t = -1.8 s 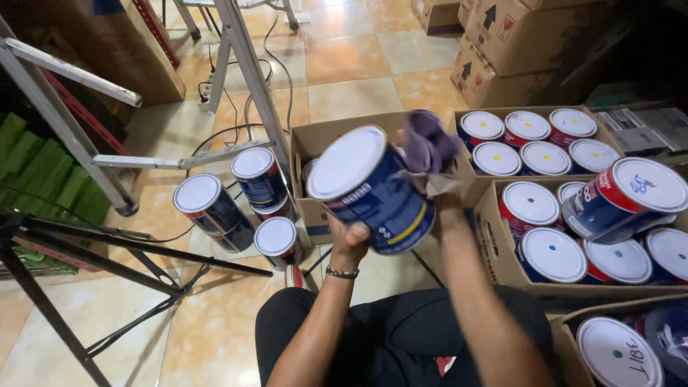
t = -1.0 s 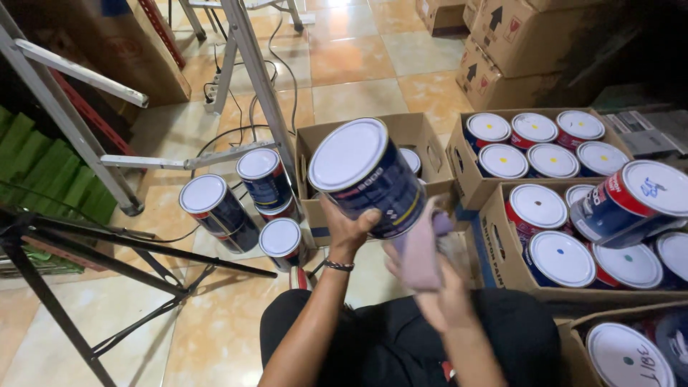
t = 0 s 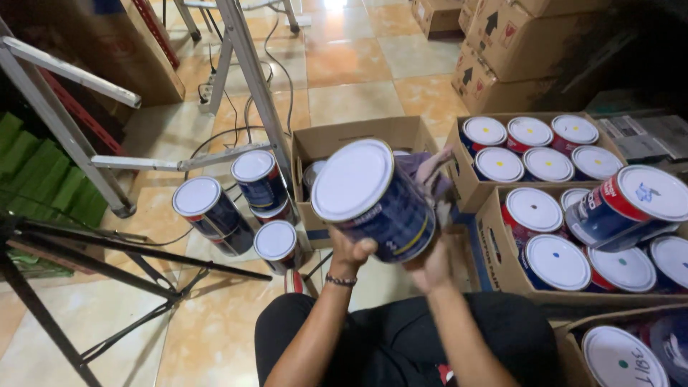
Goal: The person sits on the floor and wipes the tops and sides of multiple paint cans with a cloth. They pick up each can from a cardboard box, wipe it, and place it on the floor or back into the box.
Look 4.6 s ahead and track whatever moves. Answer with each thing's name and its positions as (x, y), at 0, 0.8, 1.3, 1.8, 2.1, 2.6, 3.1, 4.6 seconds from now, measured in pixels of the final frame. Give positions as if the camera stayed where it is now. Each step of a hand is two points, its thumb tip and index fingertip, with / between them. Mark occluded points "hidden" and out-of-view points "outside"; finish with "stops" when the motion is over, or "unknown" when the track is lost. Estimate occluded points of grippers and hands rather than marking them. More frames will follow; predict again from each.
purple cloth: (430, 174) (480, 183) (403, 210) (298, 195) (285, 193) (289, 204) (297, 205) (408, 207)
blue paint can with white lid: (373, 201) (363, 208) (349, 205) (267, 221) (260, 225) (267, 231) stops
blue paint can with white lid: hidden hidden hidden (399, 183) (399, 183) (399, 183) (399, 183) (405, 206)
left hand: (376, 248)/(356, 194) (373, 243)/(348, 186) (367, 244)/(319, 182) (250, 232)/(246, 206) (242, 234)/(238, 208) (255, 241)/(250, 215) (257, 228)/(243, 212) (378, 177)/(372, 188)
right hand: (432, 219)/(413, 209) (485, 210)/(477, 200) (396, 198)/(391, 199) (289, 215)/(291, 212) (274, 217)/(282, 207) (283, 226)/(291, 210) (304, 225)/(302, 206) (413, 201)/(412, 179)

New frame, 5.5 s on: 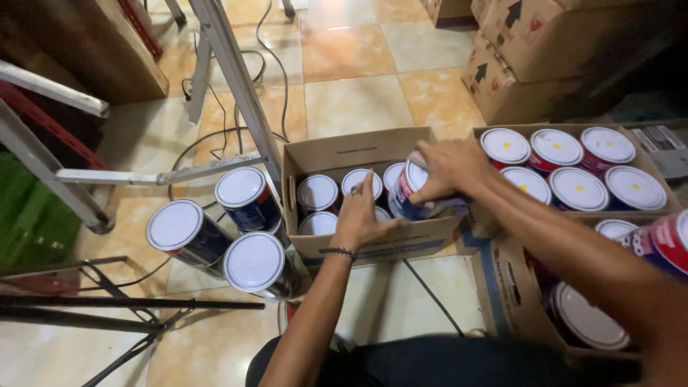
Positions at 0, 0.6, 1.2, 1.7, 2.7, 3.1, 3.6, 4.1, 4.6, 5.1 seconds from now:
purple cloth: (446, 196) (447, 267) outside (501, 313) outside (421, 282) (430, 348) (388, 313) (404, 308) (211, 346)
blue paint can with white lid: (419, 191) (451, 297) (435, 296) (416, 323) (443, 317) (422, 341) (374, 259) (416, 340) (334, 326) outside
left hand: (401, 223)/(369, 171) (463, 366)/(420, 254) outside/(419, 310) outside/(385, 291) outside/(425, 312) outside/(404, 294) (396, 325)/(340, 254) outside/(418, 338) outside/(298, 305) outside/(144, 383)
right hand: (410, 202)/(425, 154) (419, 262)/(398, 217) outside/(360, 383) (514, 307)/(448, 256) outside/(352, 361) (434, 264)/(413, 252) (432, 354)/(414, 320) (430, 323)/(388, 281) (397, 299)/(394, 294) (224, 347)/(221, 357)

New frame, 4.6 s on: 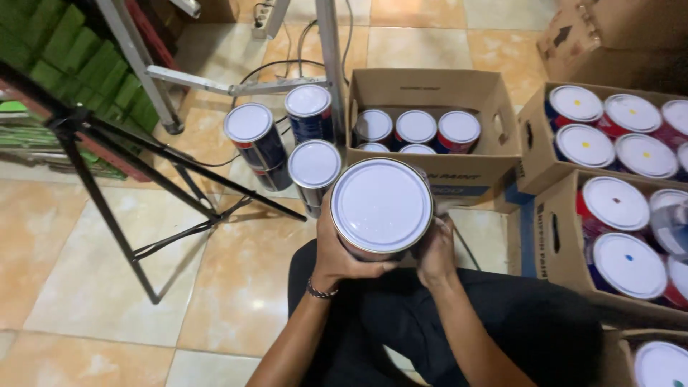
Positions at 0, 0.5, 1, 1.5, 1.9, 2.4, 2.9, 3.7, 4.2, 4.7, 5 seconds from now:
purple cloth: (435, 228) (274, 206) (406, 173) (462, 130) (424, 173) (438, 154) (463, 121) (424, 169) (512, 172) (533, 188) (474, 142)
blue paint can with white lid: (381, 211) (242, 241) (236, 259) (243, 263) stops
blue paint can with white lid: (417, 151) (417, 151) (417, 151) (417, 151) (417, 151) (429, 131) (445, 104) (458, 154) (447, 170) (445, 180) (452, 203)
left hand: (395, 273)/(355, 184) (272, 275)/(218, 222) (261, 273)/(211, 255) (264, 276)/(216, 263) (266, 286)/(270, 283) (425, 153)/(421, 125) (452, 144)/(426, 80) (465, 206)/(436, 129) (455, 229)/(427, 141) (459, 216)/(414, 131) (460, 255)/(431, 155)
right hand: (431, 217)/(428, 216) (286, 207)/(279, 219) (414, 169)/(414, 173) (462, 118)/(471, 114) (418, 178)/(433, 167) (417, 177)/(421, 163) (433, 131)/(473, 106) (446, 200)/(431, 175) (497, 204)/(475, 191) (519, 246)/(514, 227) (511, 175)/(493, 160)

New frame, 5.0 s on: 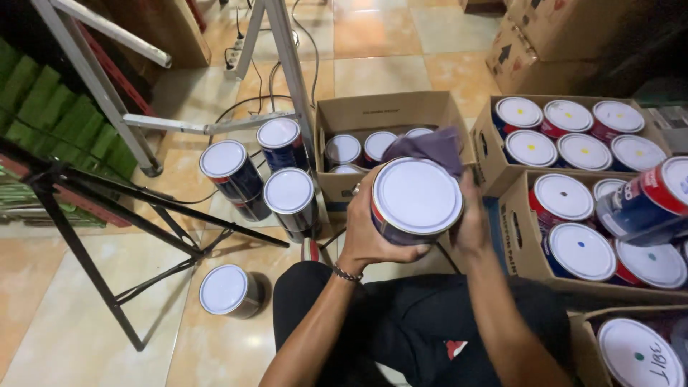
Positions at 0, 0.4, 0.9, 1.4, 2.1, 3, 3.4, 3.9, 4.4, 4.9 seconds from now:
purple cloth: (432, 148) (428, 199) (409, 218) (430, 187) (399, 173) (400, 129) (482, 141) (447, 248) (418, 242) (371, 237)
blue paint can with white lid: (415, 204) (398, 228) (391, 240) (398, 237) stops
blue paint can with white lid: (381, 146) (381, 146) (381, 146) (381, 146) (377, 140) (412, 148) (423, 153) (418, 153) (381, 213) (348, 219)
left hand: (428, 251)/(392, 163) (393, 234)/(375, 199) (392, 242)/(377, 221) (385, 192)/(377, 181) (381, 158)/(374, 146) (428, 174)/(409, 120) (429, 203)/(407, 140) (424, 217)/(396, 160) (394, 254)/(362, 197) (342, 215)/(329, 203)
right hand: (467, 174)/(452, 162) (416, 224)/(418, 206) (406, 234)/(415, 225) (452, 181)/(443, 168) (386, 163)/(384, 135) (390, 114)/(372, 93) (476, 161)/(468, 155) (457, 229)/(445, 218) (435, 204)/(420, 197) (384, 215)/(372, 223)

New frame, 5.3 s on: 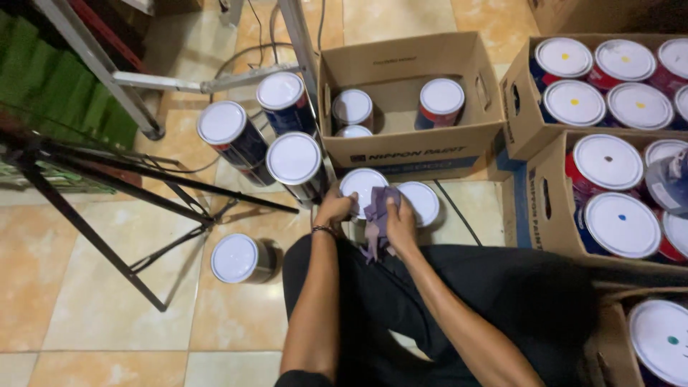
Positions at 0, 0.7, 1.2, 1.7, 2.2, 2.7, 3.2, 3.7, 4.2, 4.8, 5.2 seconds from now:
purple cloth: (380, 218) (376, 231) (460, 179) (404, 112) (408, 110) (403, 117) (399, 123) (402, 62) (459, 94) (455, 147) (494, 100)
blue paint can with white lid: (362, 192) (364, 204) (370, 205) stops
blue paint can with white lid: (353, 110) (353, 110) (353, 110) (353, 110) (356, 98) (354, 105) (356, 104) (393, 82) (439, 126) (449, 193) (437, 189)
light blue rag: hidden hidden hidden hidden hidden hidden hidden hidden (408, 189) (441, 240) (428, 239)
left hand: (360, 195)/(349, 185) (360, 197)/(348, 195) (380, 192)/(377, 182) (358, 89)/(361, 86) (369, 96)/(351, 96) (362, 88)/(339, 99) (364, 88)/(339, 100) (379, 65)/(373, 58) (443, 173)/(425, 85) (426, 231)/(433, 155) (439, 229)/(421, 153)
right hand: (391, 203)/(387, 195) (382, 212)/(382, 218) (478, 142)/(483, 134) (386, 87)/(393, 86) (365, 97)/(369, 99) (366, 102)/(373, 99) (365, 102)/(369, 102) (384, 94)/(417, 54) (438, 145)/(462, 72) (436, 181)/(437, 131) (491, 90)/(479, 53)

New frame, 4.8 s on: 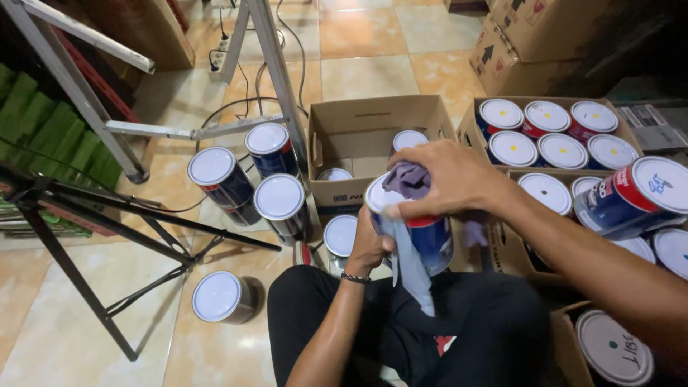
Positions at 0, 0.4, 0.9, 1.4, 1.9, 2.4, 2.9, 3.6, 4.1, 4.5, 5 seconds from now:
purple cloth: (410, 181) (429, 143) (406, 165) (428, 270) (392, 239) (374, 231) (391, 222) (439, 141) (337, 188) (352, 179) (351, 123)
blue paint can with white lid: (411, 220) (402, 218) (409, 232) (384, 211) (355, 203) (340, 215) (336, 210) (329, 210) stops
blue paint can with white lid: (334, 175) (334, 175) (334, 175) (334, 175) (334, 175) (334, 175) (334, 175) (334, 175) (327, 185) (326, 188) (339, 135)
light blue rag: (411, 267) (399, 267) (399, 285) (388, 278) (360, 256) (357, 252) (353, 256) (347, 263) (347, 263) hidden hidden
left hand: (392, 253)/(396, 191) (403, 251)/(386, 189) (408, 271)/(392, 194) (382, 245)/(354, 202) (374, 236)/(332, 181) (354, 235)/(324, 198) (349, 241)/(308, 211) (343, 179)/(336, 161) (334, 155)/(335, 155) (333, 149)/(339, 139) (339, 102)/(337, 82)
right hand: (396, 208)/(396, 169) (426, 136)/(415, 111) (408, 177)/(397, 175) (447, 256)/(428, 242) (395, 196)/(389, 191) (374, 203)/(367, 214) (388, 202)/(381, 210) (432, 122)/(430, 120) (345, 197)/(348, 184) (339, 194)/(343, 189) (365, 152)/(356, 114)

